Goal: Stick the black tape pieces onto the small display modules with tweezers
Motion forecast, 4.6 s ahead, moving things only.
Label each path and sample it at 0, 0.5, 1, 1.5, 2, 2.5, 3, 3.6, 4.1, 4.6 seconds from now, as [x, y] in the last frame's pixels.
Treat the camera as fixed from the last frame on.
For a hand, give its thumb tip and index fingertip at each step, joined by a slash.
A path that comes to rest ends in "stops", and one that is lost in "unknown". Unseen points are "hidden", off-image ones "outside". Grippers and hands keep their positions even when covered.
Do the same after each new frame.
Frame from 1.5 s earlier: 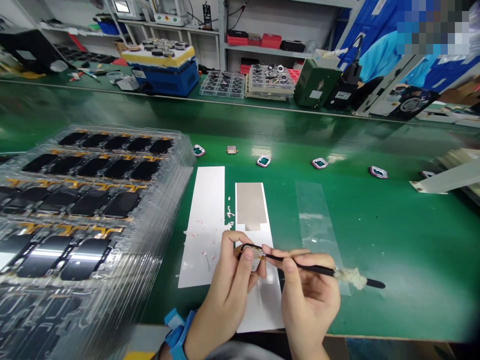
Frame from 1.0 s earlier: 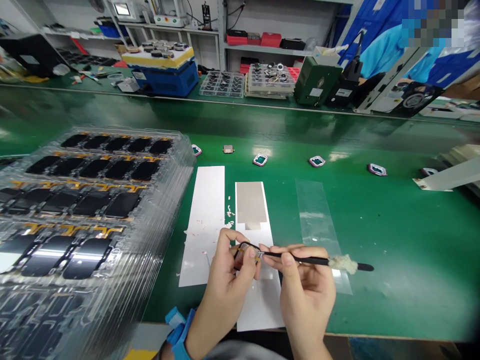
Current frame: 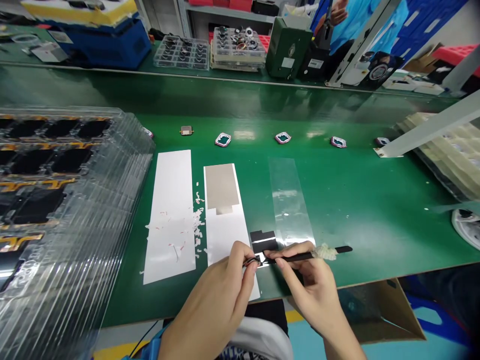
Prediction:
black tweezers with wrapped tape wad: [309, 255] [320, 251] [330, 274] [311, 279] [296, 264] [292, 258] [292, 254] [294, 262] stops
small display module: [251, 261] [244, 256] [230, 257] [216, 247] [211, 238] [209, 236] [211, 235] [212, 234] [211, 236] [214, 238]
left hand: [252, 261]/[254, 270] [248, 256]/[249, 261] [245, 252]/[256, 252] [228, 244]/[244, 215] [226, 243]/[234, 206] [226, 241]/[234, 204] [226, 241]/[231, 203] [224, 240]/[234, 203] [223, 242]/[234, 206] [225, 241]/[237, 208]
right hand: [279, 261]/[280, 258] [292, 253]/[297, 253] [287, 260]/[299, 267] [262, 257]/[269, 269] [254, 249]/[261, 255] [254, 245]/[261, 250] [256, 245]/[262, 249] [254, 246]/[262, 250] [249, 247]/[254, 253] [252, 248]/[256, 254]

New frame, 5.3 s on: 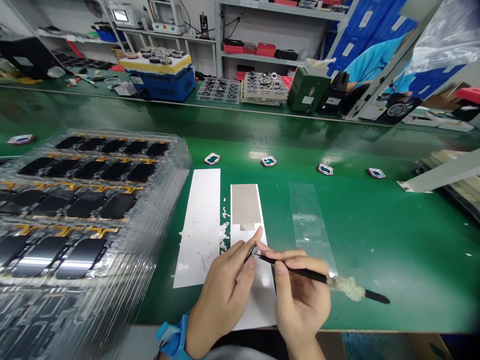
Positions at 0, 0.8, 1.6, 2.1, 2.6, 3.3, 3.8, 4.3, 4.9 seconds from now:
black tweezers with wrapped tape wad: [321, 278] [347, 274] [301, 153] [302, 193] [241, 291] [244, 276] [252, 237] [253, 238] [257, 235]
small display module: [251, 253] [251, 256] [289, 158] [242, 154] stops
small display module: [7, 250] [7, 250] outside [124, 254] [217, 249] [220, 254] [214, 260] stops
left hand: [253, 256]/[263, 227] [250, 255]/[260, 230] outside unknown
right hand: [281, 263]/[288, 265] [305, 258]/[296, 257] [292, 157]/[303, 160] [291, 197]/[290, 202] [240, 249]/[232, 246] [238, 242]/[232, 246] [226, 251]/[223, 256] [219, 254]/[223, 259] [222, 254]/[226, 260]

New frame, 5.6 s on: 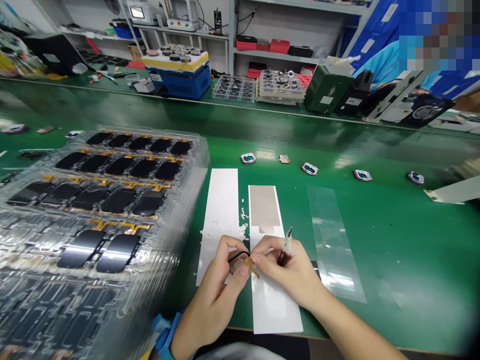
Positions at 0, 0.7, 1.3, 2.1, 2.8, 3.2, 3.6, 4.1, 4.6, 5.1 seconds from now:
black tweezers with wrapped tape wad: [286, 247] [287, 247] [313, 215] [308, 218] [344, 220] [338, 266] [340, 271] [338, 272] [336, 272] [387, 282]
small display module: [239, 261] [241, 260] [272, 259] [273, 256] [275, 254] [268, 254] [268, 254] [267, 254] [265, 253] [283, 265]
grey square tape piece: hidden [268, 230] [268, 230] [268, 230] [290, 225] [268, 255] [268, 257] [268, 258] [266, 258] hidden
left hand: [243, 259]/[243, 259] [245, 257]/[244, 263] [272, 262]/[279, 260] [267, 261]/[281, 257] [275, 256]/[282, 258] [260, 240]/[266, 242] [263, 241]/[267, 245] [261, 244]/[266, 247] [266, 244]/[264, 248] [285, 264]/[287, 267]
right hand: [248, 255]/[252, 265] [251, 255]/[251, 264] [299, 212]/[293, 221] [289, 216]/[294, 220] [322, 216]/[325, 219] [311, 255]/[313, 259] [312, 258]/[317, 264] [312, 259]/[317, 263] [308, 260]/[313, 264] [346, 272]/[358, 273]

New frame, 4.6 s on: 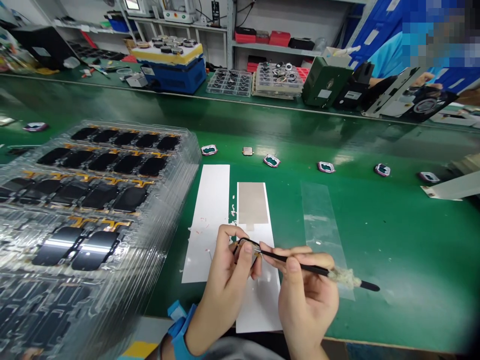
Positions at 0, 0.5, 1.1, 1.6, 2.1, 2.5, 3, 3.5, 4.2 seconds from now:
black tweezers with wrapped tape wad: [318, 270] [372, 280] [346, 292] [352, 292] [386, 322] [365, 306] [344, 293] stops
small display module: [248, 250] [271, 262] [294, 283] [292, 283] [284, 277] [273, 264] [268, 253] stops
left hand: [249, 241]/[249, 245] [270, 261]/[271, 264] [287, 283]/[286, 295] [286, 285]/[285, 294] [285, 276]/[297, 270] [276, 265]/[287, 243] [269, 258]/[278, 230] [267, 260]/[277, 228] [266, 260]/[276, 227]
right hand: [291, 258]/[295, 262] [332, 269]/[343, 270] [312, 287]/[314, 284] [318, 284]/[324, 284] [339, 298]/[361, 311] [315, 280]/[332, 290] [300, 270]/[315, 279] [298, 269]/[314, 276] [298, 273]/[315, 279]

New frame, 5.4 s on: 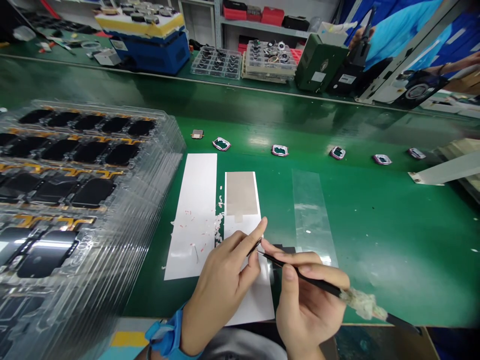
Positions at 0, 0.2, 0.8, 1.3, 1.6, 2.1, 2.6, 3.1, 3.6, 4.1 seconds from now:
black tweezers with wrapped tape wad: [335, 290] [331, 291] [330, 290] [313, 265] [270, 256] [308, 139] [319, 221] [244, 275] [246, 252] [260, 228]
small display module: [255, 247] [254, 247] [255, 246] [218, 273] [207, 252] [292, 147] [270, 141] stops
small display module: [9, 248] [9, 248] [9, 248] [9, 248] [9, 248] [3, 250] [180, 354] [216, 241] [215, 242] [211, 245]
left hand: [251, 250]/[268, 218] [250, 251]/[266, 217] [250, 249]/[265, 218] [218, 275]/[236, 240] [150, 330]/[152, 247] [17, 239]/[26, 231] [174, 327]/[178, 336] [227, 239]/[232, 239] [225, 238]/[230, 241] [219, 240]/[220, 243]
right hand: [289, 265]/[305, 275] [284, 265]/[299, 275] [282, 264]/[295, 272] [265, 262]/[260, 262] [220, 243]/[230, 250] [302, 138]/[304, 140] [284, 200]/[284, 207] [239, 237]/[230, 233] [243, 227]/[237, 231] [222, 236]/[226, 248]

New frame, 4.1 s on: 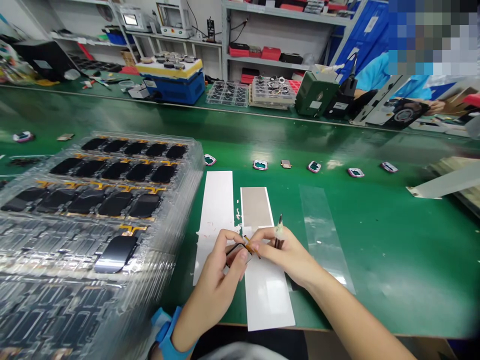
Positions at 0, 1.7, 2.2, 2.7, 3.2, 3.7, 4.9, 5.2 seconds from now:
black tweezers with wrapped tape wad: [279, 236] [278, 242] [305, 240] [338, 237] [321, 236] [289, 217] [323, 263] [325, 266]
small display module: [236, 252] [238, 257] [245, 264] [251, 271] [265, 273] hidden [256, 253] [257, 254]
grey square tape piece: [255, 230] [255, 230] [255, 230] [255, 230] [255, 230] hidden [260, 259] [259, 257]
left hand: [244, 247]/[243, 250] [252, 255]/[243, 255] unknown

